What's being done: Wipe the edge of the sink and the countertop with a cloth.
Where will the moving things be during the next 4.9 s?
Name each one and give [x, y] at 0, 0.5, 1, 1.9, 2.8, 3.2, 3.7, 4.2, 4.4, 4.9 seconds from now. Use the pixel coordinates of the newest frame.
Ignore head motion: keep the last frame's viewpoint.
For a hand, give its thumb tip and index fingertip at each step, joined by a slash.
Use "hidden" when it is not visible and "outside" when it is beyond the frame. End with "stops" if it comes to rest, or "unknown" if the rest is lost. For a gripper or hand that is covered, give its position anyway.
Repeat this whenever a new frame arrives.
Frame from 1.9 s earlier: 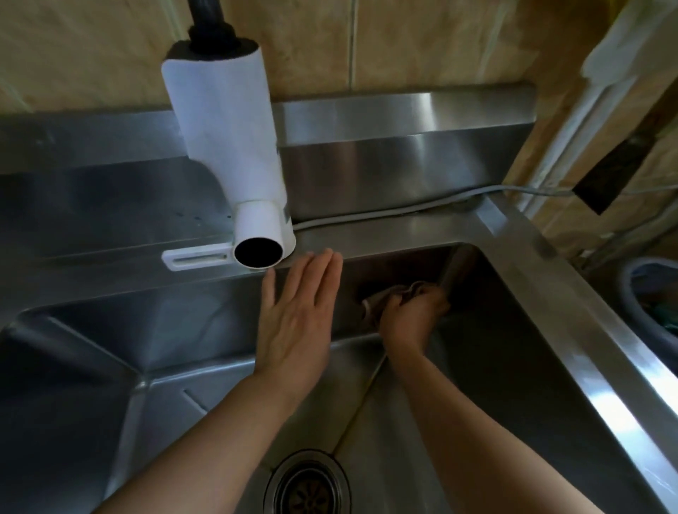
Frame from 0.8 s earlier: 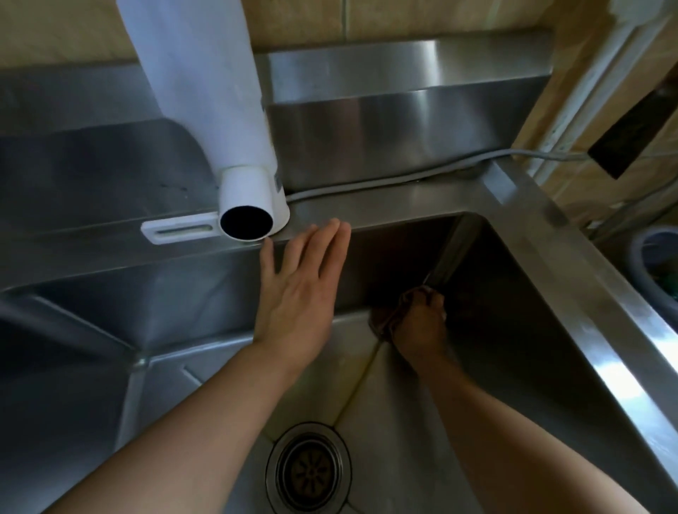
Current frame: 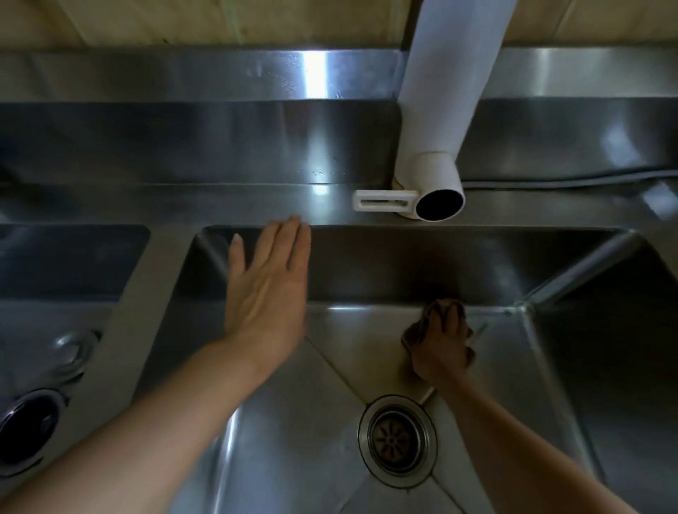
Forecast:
brown cleaning cloth: [434, 329] [326, 327] [282, 362] [497, 336] [419, 387] [483, 360] [461, 397] [517, 331] [510, 331] [568, 476]
left hand: [289, 296]/[303, 213] [252, 295]/[266, 216] [227, 316]/[251, 249] [368, 362]/[389, 315] [354, 391]/[371, 355] [368, 394]/[391, 351] [374, 404]/[401, 353] [389, 394]/[420, 352] [390, 402]/[420, 356] [392, 441]/[416, 388]
right hand: [416, 332]/[436, 303] [306, 341]/[312, 305] [271, 389]/[263, 344] [490, 339]/[497, 309] [411, 399]/[410, 367] [487, 356]/[481, 343] [450, 409]/[449, 381] [509, 340]/[506, 319] [503, 351]/[498, 325] [554, 495]/[540, 464]

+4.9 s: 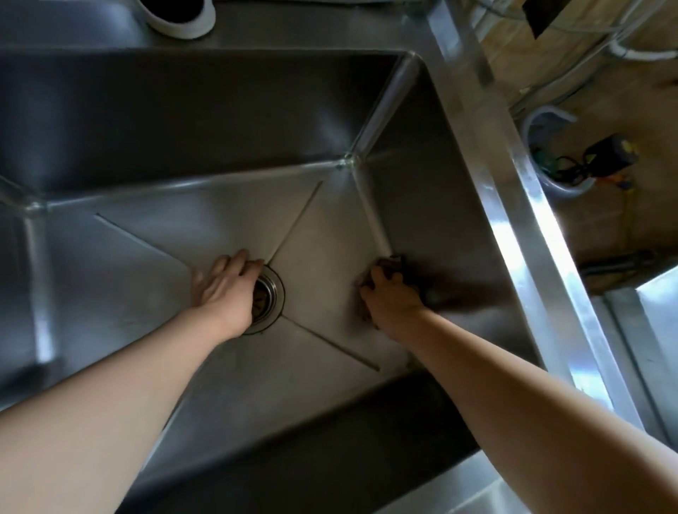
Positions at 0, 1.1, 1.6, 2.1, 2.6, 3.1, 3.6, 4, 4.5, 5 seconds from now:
brown cleaning cloth: [381, 284] [281, 411] [216, 392] [316, 325] [257, 328] [229, 318] [164, 338] [165, 357] [94, 371] hidden
left hand: [241, 302]/[260, 252] [132, 382]/[150, 323] [94, 374]/[112, 311] [142, 366]/[163, 305] [142, 361]/[174, 305] [41, 359]/[79, 279] outside outside outside unknown
right hand: [371, 299]/[366, 283] [269, 413]/[261, 395] [193, 413]/[167, 393] [319, 317]/[322, 297] [266, 315]/[263, 298] [240, 309]/[228, 276] [179, 307]/[184, 248] [188, 309]/[195, 233] [106, 330]/[111, 244] unknown

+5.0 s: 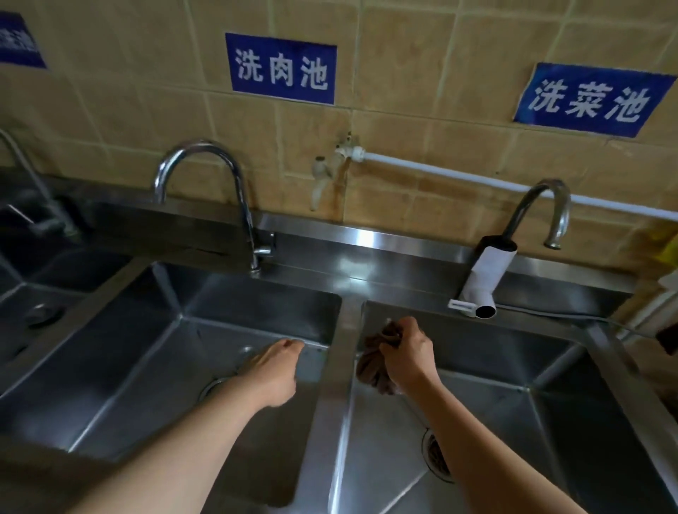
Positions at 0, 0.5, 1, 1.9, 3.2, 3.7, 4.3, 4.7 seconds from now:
brown cleaning cloth: [379, 358] [257, 331] [215, 337] [158, 355] [88, 332] [134, 342] [128, 381] [135, 404]
left hand: [291, 369]/[302, 331] [174, 350]/[194, 315] [176, 354]/[187, 328] [149, 315]/[149, 314] [106, 252]/[117, 260] [62, 252]/[82, 246] [124, 307]/[148, 327] [147, 391]/[177, 346]
right hand: [389, 343]/[392, 332] [267, 312]/[272, 306] [220, 308]/[231, 306] [194, 339]/[192, 352] [199, 379]/[190, 408] [213, 360]/[230, 354] [157, 366]/[145, 339] [171, 400]/[167, 361]

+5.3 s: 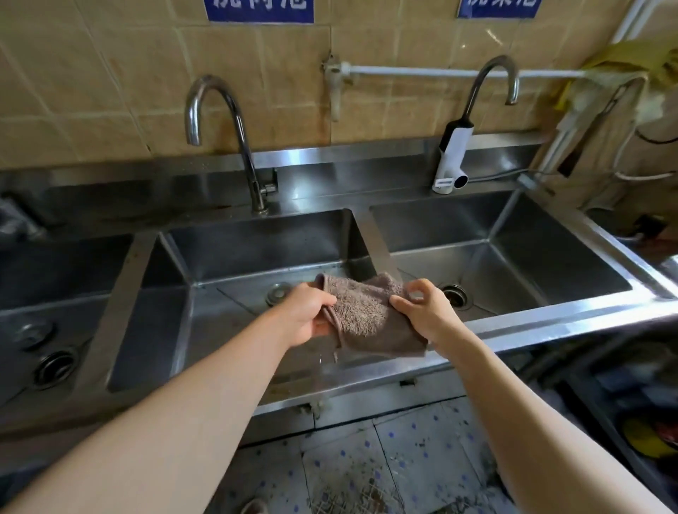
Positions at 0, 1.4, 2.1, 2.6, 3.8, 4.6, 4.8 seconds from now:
brown cleaning cloth: [369, 315] [244, 387] [90, 420] [190, 398] outside outside outside
left hand: [333, 303]/[336, 293] [153, 433]/[146, 357] [22, 466]/[29, 409] [19, 467]/[28, 405] outside outside outside
right hand: [388, 296]/[399, 292] [243, 417]/[229, 368] [88, 455]/[80, 402] [173, 438]/[180, 377] outside outside outside

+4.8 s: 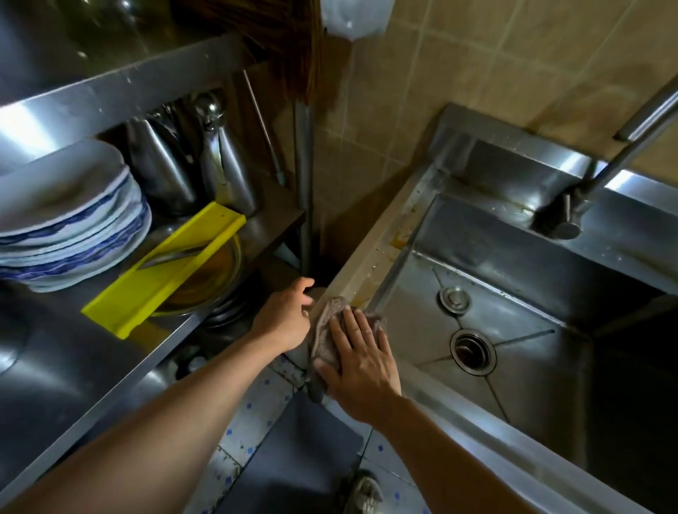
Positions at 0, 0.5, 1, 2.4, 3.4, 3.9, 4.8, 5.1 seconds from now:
brown cleaning cloth: [341, 333] [366, 266] [406, 208] [510, 215] [512, 177] [447, 168] [516, 254] [595, 254]
left hand: [302, 306]/[312, 275] [329, 259]/[332, 241] [365, 237]/[360, 219] [421, 194]/[433, 174] [419, 186]/[434, 170] [418, 185]/[427, 169] [441, 213]/[456, 188] [485, 224]/[503, 204]
right hand: [316, 353]/[332, 309] [353, 270]/[369, 237] [395, 206]/[406, 187] [498, 223]/[516, 198] [520, 171]/[527, 171] [452, 174]/[451, 162] [516, 256]/[520, 245] [595, 266]/[602, 249]

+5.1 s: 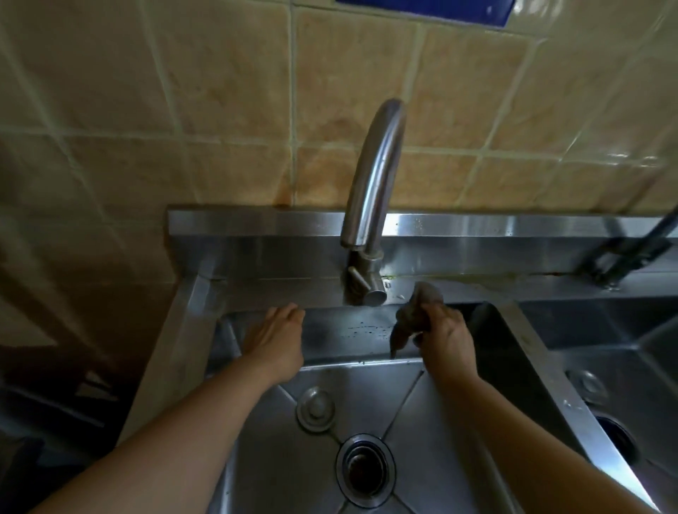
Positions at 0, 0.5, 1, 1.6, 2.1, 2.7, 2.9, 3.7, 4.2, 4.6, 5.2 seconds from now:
brown cleaning cloth: [414, 315] [397, 281] [457, 272] [515, 285] [598, 264] [562, 299] [590, 287] [582, 254] [488, 244] [433, 268] [433, 271]
left hand: [292, 341]/[302, 299] [344, 341]/[344, 293] [410, 337]/[419, 296] [455, 315]/[464, 279] [461, 305]/[468, 288] [467, 315]/[469, 290] [467, 311]/[471, 290] [421, 301]/[421, 274] [410, 313]/[413, 288] [409, 332]/[409, 301] [399, 336]/[404, 308]
right hand: [421, 329]/[417, 306] [395, 300]/[389, 270] [463, 293]/[457, 268] [521, 288]/[511, 273] [594, 272]/[603, 263] [571, 307]/[561, 296] [606, 295]/[594, 286] [593, 265]/[583, 246] [490, 251]/[491, 226] [430, 277]/[428, 250] [433, 282]/[436, 256]

